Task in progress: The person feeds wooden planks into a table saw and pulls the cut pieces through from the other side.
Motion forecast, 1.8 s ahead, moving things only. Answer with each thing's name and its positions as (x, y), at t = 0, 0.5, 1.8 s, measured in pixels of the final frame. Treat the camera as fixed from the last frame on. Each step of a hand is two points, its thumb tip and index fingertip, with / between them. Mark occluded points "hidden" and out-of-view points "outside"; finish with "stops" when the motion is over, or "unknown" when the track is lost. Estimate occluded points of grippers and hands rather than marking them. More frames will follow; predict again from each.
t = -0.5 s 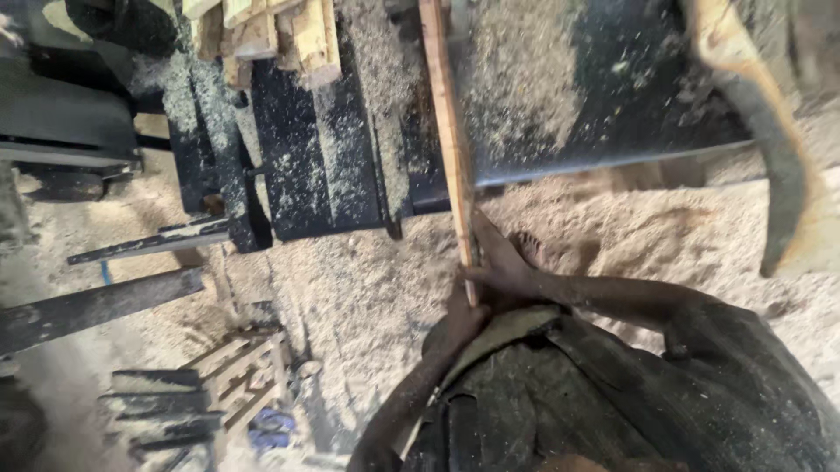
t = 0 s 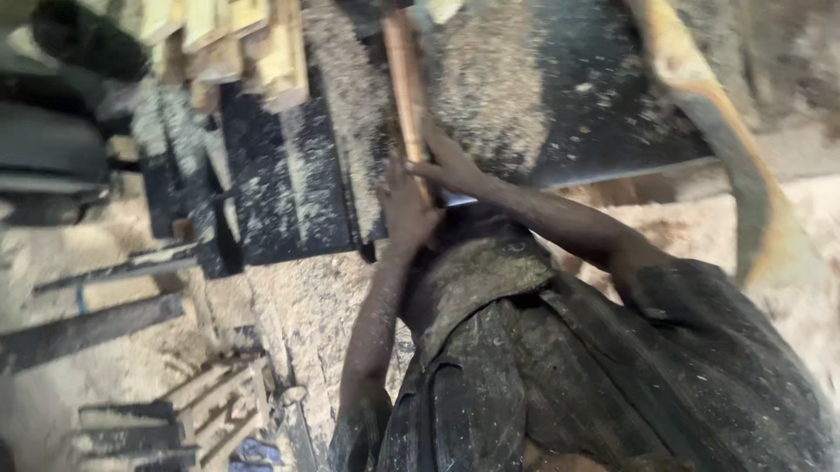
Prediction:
curved bark-edged wooden plank: (715, 118) (716, 116) (461, 332)
left hand: (438, 211)/(402, 157) (448, 239)/(409, 210) outside/(504, 449)
right hand: (408, 170)/(418, 115) (689, 156)/(716, 106) (475, 429)/(480, 359)

